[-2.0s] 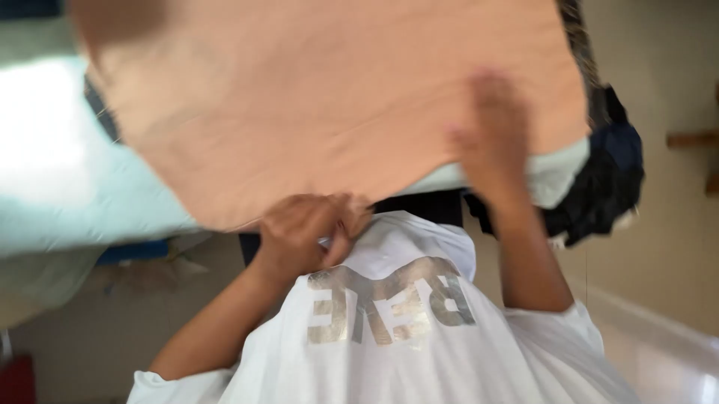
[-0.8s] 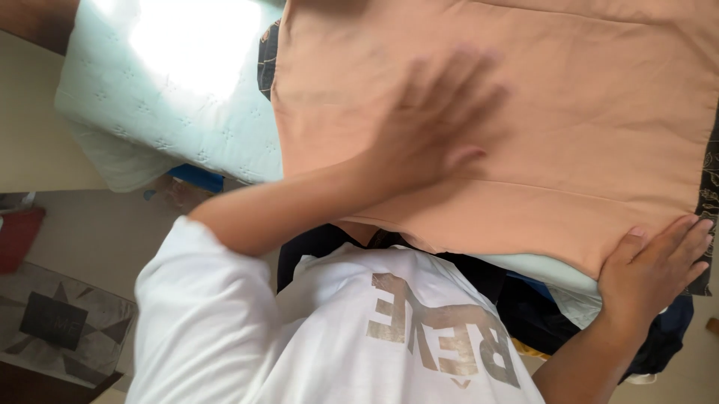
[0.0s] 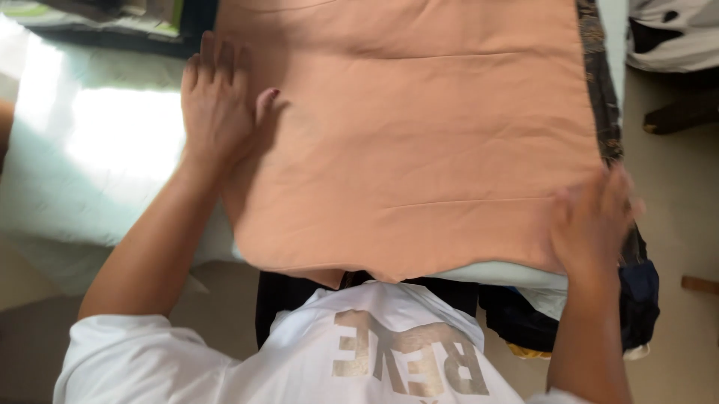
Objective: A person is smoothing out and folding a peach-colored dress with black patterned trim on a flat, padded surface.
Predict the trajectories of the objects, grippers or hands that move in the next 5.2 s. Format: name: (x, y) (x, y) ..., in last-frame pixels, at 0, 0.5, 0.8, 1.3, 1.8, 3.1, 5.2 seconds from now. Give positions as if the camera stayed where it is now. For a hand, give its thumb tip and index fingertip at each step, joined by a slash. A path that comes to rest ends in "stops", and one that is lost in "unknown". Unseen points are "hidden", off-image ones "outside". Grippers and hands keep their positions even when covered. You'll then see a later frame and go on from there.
peach dress with black patterned trim: (404, 129) (404, 129) (404, 129) (404, 129) (404, 129) (392, 120) (372, 144)
left hand: (277, 93)/(242, 45) (303, 81)/(289, 21) (286, 78)/(272, 19) (288, 73)/(274, 13) (289, 71)/(274, 15) (256, 236)/(242, 192) (326, 284)/(342, 275)
right hand: (566, 193)/(605, 168) (430, 51)/(429, 8) (499, 19)/outside outside (561, 81)/(573, 46) (629, 190)/(610, 187) outside/(715, 334)

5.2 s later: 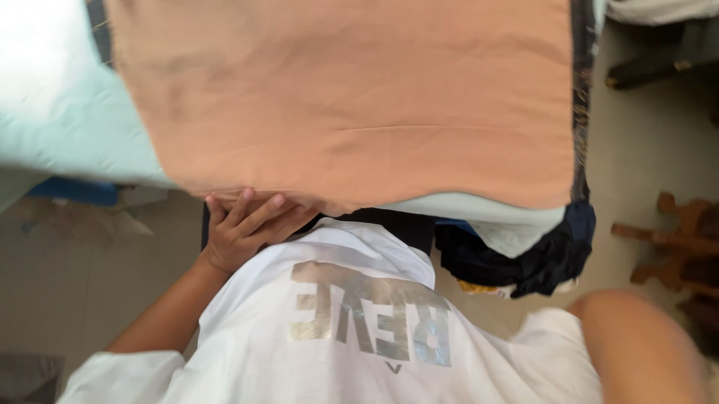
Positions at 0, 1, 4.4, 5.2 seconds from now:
peach dress with black patterned trim: (343, 62) (341, 37) outside outside
left hand: (288, 221)/(306, 212) (232, 222)/(261, 207) unknown
right hand: (594, 328)/(675, 260) (455, 82)/(452, 33) (610, 12)/(607, 45) (602, 30)/(606, 44)

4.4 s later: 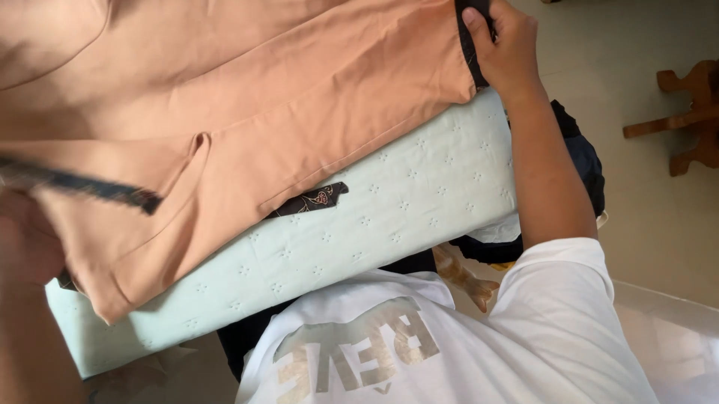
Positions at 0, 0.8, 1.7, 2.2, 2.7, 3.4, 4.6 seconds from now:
peach dress with black patterned trim: (230, 95) (232, 107) (232, 118) (232, 118) (237, 117) (242, 129) (263, 187)
right hand: (469, 10)/(485, 36) (474, 23)/(484, 35) (320, 168)/(303, 125) (397, 107)/(393, 58) (429, 135)/(413, 94) (514, 100)/(459, 71) (411, 179)/(405, 135)

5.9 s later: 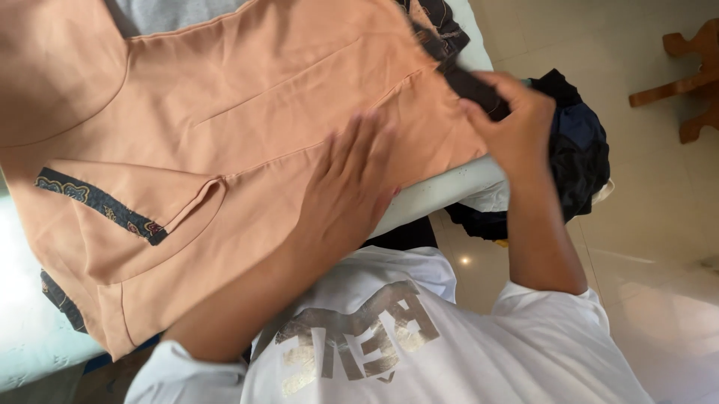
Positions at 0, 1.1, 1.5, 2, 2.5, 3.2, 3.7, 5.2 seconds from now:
left hand: (388, 177)/(392, 125) (389, 97)/(403, 105) (383, 109)/(397, 108) (390, 99)/(399, 110) (388, 124)/(403, 116) (409, 126)/(419, 117) (406, 132)/(423, 110) (403, 114)/(412, 95)
right hand: (464, 104)/(466, 82) (485, 85)/(480, 81) (487, 61)/(472, 60) (455, 60)/(474, 45) (456, 65)/(460, 62) (458, 41)/(475, 55) (471, 48)/(482, 49) (448, 104)/(452, 91)

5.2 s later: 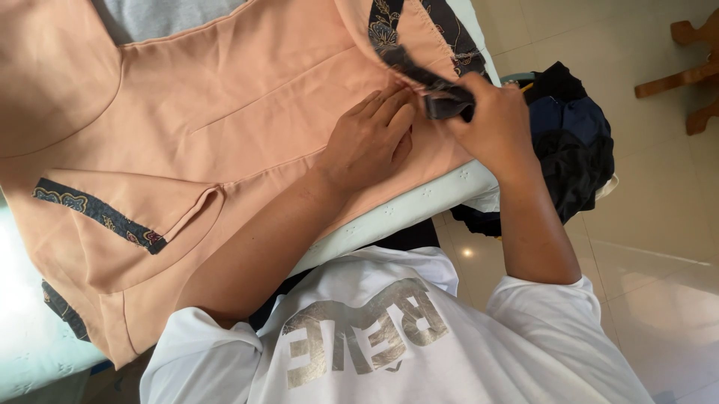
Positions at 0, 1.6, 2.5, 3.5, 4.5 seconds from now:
peach dress with black patterned trim: (253, 151) (253, 147) (253, 147) (249, 146) (239, 158)
left hand: (407, 122)/(416, 102) (428, 155)/(431, 94) (372, 151)/(353, 99) (355, 155)/(343, 108) (346, 163)/(354, 120)
right hand: (452, 109)/(455, 96) outside (455, 99)/(464, 54) (457, 82)/(477, 78) (438, 137)/(446, 89)

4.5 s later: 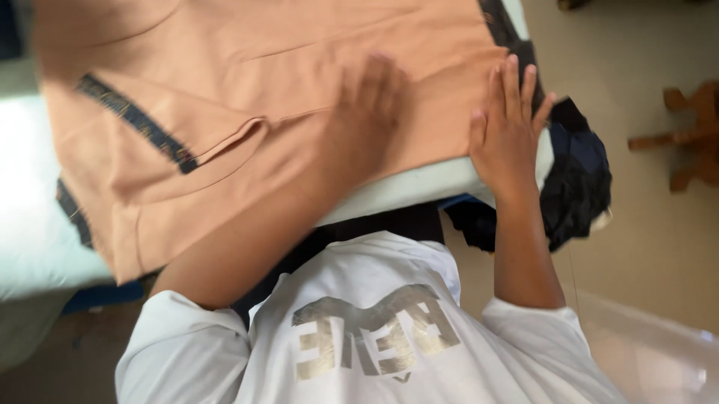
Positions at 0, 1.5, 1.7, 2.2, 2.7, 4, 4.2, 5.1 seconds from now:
peach dress with black patterned trim: (286, 95) (284, 91) (291, 83) (278, 95) (255, 107) (257, 107) (257, 107) (310, 76)
left hand: (388, 121)/(405, 79) (113, 182)/(99, 199) (133, 180)/(103, 206) (124, 167)/(213, 150) (42, 170)/(140, 138) (192, 156)/(138, 114) (126, 137)/(94, 114) (95, 109)/(74, 126)
right hand: (480, 110)/(495, 65) (190, 34)/(224, 57) (212, 4)/(239, 25) (189, 22)/(227, 41) (241, 212)/(204, 204) (269, 228)/(217, 171) (277, 204)/(234, 144) (348, 105)/(340, 53)

